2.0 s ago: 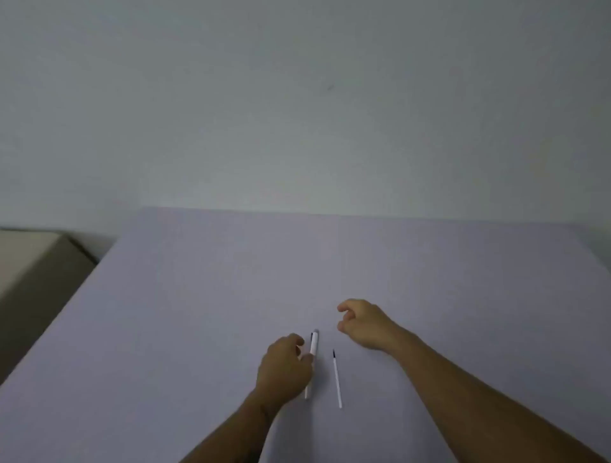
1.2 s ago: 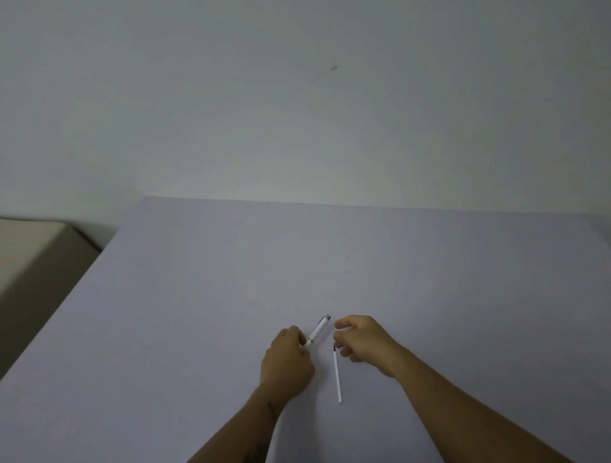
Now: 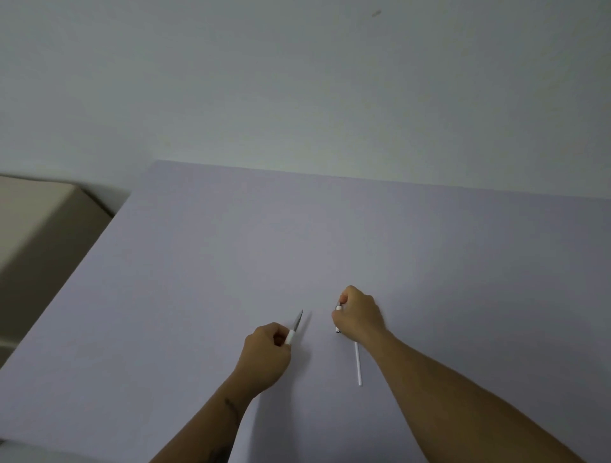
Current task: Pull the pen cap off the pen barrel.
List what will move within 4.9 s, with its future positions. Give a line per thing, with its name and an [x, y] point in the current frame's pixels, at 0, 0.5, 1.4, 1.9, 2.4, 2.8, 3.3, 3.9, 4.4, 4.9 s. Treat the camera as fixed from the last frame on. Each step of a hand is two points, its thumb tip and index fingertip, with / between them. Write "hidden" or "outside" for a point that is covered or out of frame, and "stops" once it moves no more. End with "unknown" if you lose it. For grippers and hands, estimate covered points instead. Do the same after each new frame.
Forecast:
white pen barrel: [289, 339] [298, 333] [357, 325] [352, 324] [355, 321] [354, 324] [353, 326] [344, 325] stops
silver pen grip section: [298, 321] [308, 315] [367, 310] [362, 308] [363, 305] [361, 309] [361, 308] [355, 304] stops
left hand: [286, 344]/[294, 342] [294, 339]/[302, 336] [351, 328]/[355, 327] [341, 326]/[351, 327] [345, 325]/[352, 325] [346, 327]/[354, 327] [344, 329]/[352, 328] [335, 326]/[346, 330] [336, 329]/[345, 331] [340, 329]/[349, 332]
right hand: [342, 313]/[341, 308] [351, 307]/[346, 306] [372, 304]/[366, 311] [369, 303]/[359, 305] [369, 304]/[358, 302] [363, 301]/[357, 304] [360, 303]/[353, 306] [357, 306]/[345, 301] stops

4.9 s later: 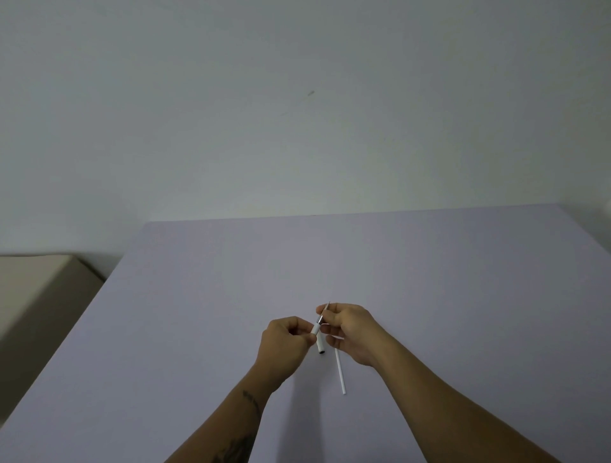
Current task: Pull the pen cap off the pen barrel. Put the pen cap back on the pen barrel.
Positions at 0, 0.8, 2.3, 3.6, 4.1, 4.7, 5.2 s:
white pen barrel: [314, 331] [315, 332] [300, 338] [286, 353] [285, 353] [266, 374] [278, 366]
silver pen grip section: [323, 314] [323, 316] [309, 320] [299, 333] [305, 324] [316, 363] [318, 366]
translucent ink refill with dark tip: hidden hidden hidden hidden [295, 337] [274, 355] [286, 348]
left hand: [312, 335]/[319, 335] [311, 334]/[321, 335] [296, 339]/[303, 340] [283, 355]/[288, 357] [282, 356]/[287, 356] [264, 377]/[265, 378] [276, 370]/[276, 372]
right hand: [325, 314]/[314, 314] [323, 309]/[319, 316] [306, 319]/[304, 321] [304, 334]/[292, 331] [309, 330]/[300, 327] [319, 369]/[317, 373] [316, 357]/[316, 353]

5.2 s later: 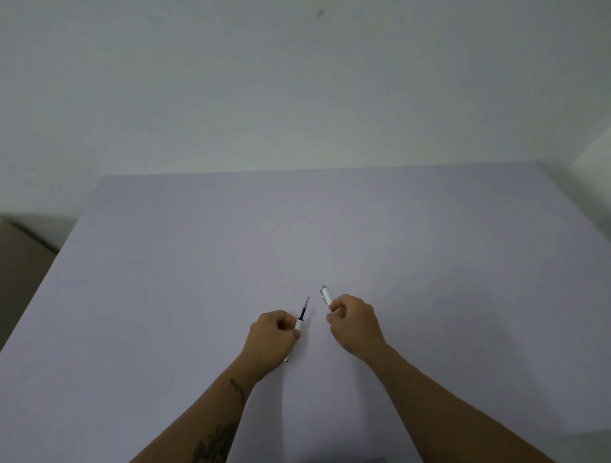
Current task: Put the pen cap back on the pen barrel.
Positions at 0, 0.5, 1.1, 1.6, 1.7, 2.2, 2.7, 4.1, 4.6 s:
white pen barrel: [298, 327] [333, 321] [325, 327] [318, 326] [318, 327] [310, 334] [313, 333] [298, 347] [297, 342]
silver pen grip section: [336, 324] [339, 327] [339, 327] [339, 327] [339, 327] [339, 327] [339, 327] [334, 321] [337, 307]
white ink refill: [355, 323] [355, 323] [355, 323] [355, 323] [355, 323] [351, 311] [333, 296] [310, 329] [310, 326]
translucent ink refill with dark tip: [304, 309] [365, 292] [371, 309] hidden hidden hidden hidden [373, 316] [373, 316]
left hand: [295, 332]/[297, 334] [329, 327]/[332, 327] [316, 337]/[330, 330] [313, 337]/[321, 328] [313, 337]/[320, 329] [305, 343]/[312, 336] [306, 344]/[316, 338] [292, 358]/[300, 351] [290, 355]/[297, 348]
right hand: [334, 316]/[332, 312] [375, 281]/[370, 284] [378, 313]/[376, 312] [370, 313]/[365, 313] [359, 321]/[360, 322] [348, 328]/[357, 324] [336, 295]/[333, 304] [334, 325]/[342, 324] [335, 311]/[334, 313]

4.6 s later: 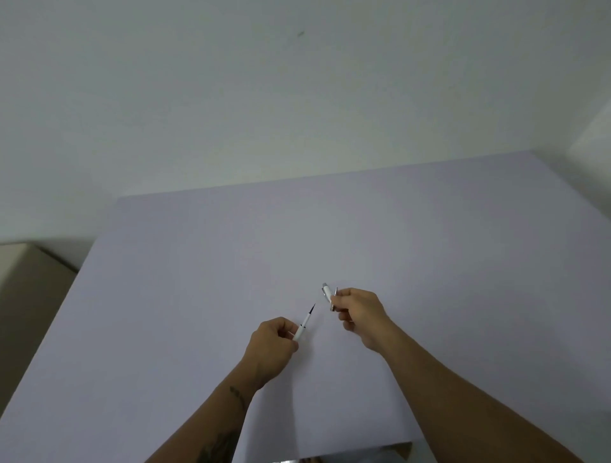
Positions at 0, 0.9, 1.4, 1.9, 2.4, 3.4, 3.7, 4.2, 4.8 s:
white pen barrel: [298, 335] [300, 322] [301, 323] [301, 323] [305, 317] stops
silver pen grip section: [334, 300] [312, 307] [311, 312] [312, 308] [315, 304] stops
left hand: [292, 348]/[298, 340] [295, 329]/[304, 323] [295, 329]/[304, 324] [295, 330]/[304, 323] [300, 326]/[306, 320] stops
right hand: [333, 304]/[331, 306] [317, 308]/[311, 311] [317, 308]/[315, 312] [319, 303]/[311, 302] [317, 293]/[319, 303] [314, 294]/[318, 305] [315, 295]/[312, 301] stops

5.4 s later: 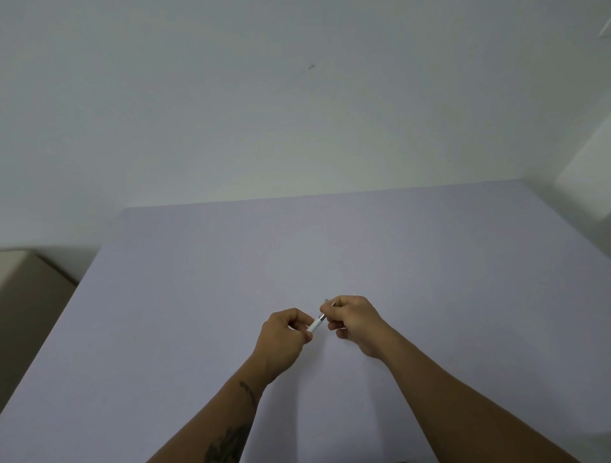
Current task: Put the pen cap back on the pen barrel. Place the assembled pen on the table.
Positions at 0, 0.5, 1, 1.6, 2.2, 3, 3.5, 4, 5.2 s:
white pen barrel: [313, 327] [314, 326] [313, 325] [315, 329] [315, 336] [322, 342] [321, 341] [318, 337] [322, 322]
left hand: [307, 333]/[314, 327] [308, 333]/[315, 328] [308, 332]/[315, 327] [308, 336]/[316, 332] [313, 338]/[321, 332] [319, 348]/[326, 342] [318, 348]/[324, 344] [315, 345]/[321, 341] [317, 331]/[322, 326]
right hand: [323, 310]/[320, 314] [319, 304]/[326, 317] [318, 303]/[327, 317] [318, 307]/[317, 316] [319, 308]/[315, 312] [328, 313]/[323, 318] [326, 315]/[330, 322] [323, 313]/[327, 320] [328, 306]/[327, 308]

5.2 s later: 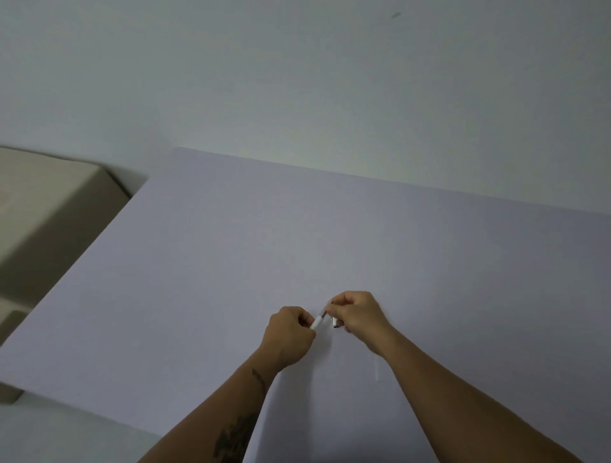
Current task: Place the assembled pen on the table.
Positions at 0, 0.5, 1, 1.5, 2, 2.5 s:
white pen barrel: [315, 325] [290, 330] [278, 323] [271, 327] [284, 323] [322, 352]
white pen cap with clip: [335, 322] [328, 305] [311, 286] [283, 307] [292, 305] [324, 311]
silver pen grip section: [324, 314] [297, 312] [290, 307] hidden hidden hidden
left hand: [308, 331]/[314, 329] [284, 339]/[293, 336] [272, 332]/[281, 327] [264, 333]/[269, 324] [280, 331]/[279, 316] [283, 345]/[285, 310]
right hand: [329, 309]/[327, 311] [331, 314]/[336, 303] [316, 284]/[313, 283] [294, 304]/[289, 304] [300, 307]/[297, 307] [333, 324]/[329, 322]

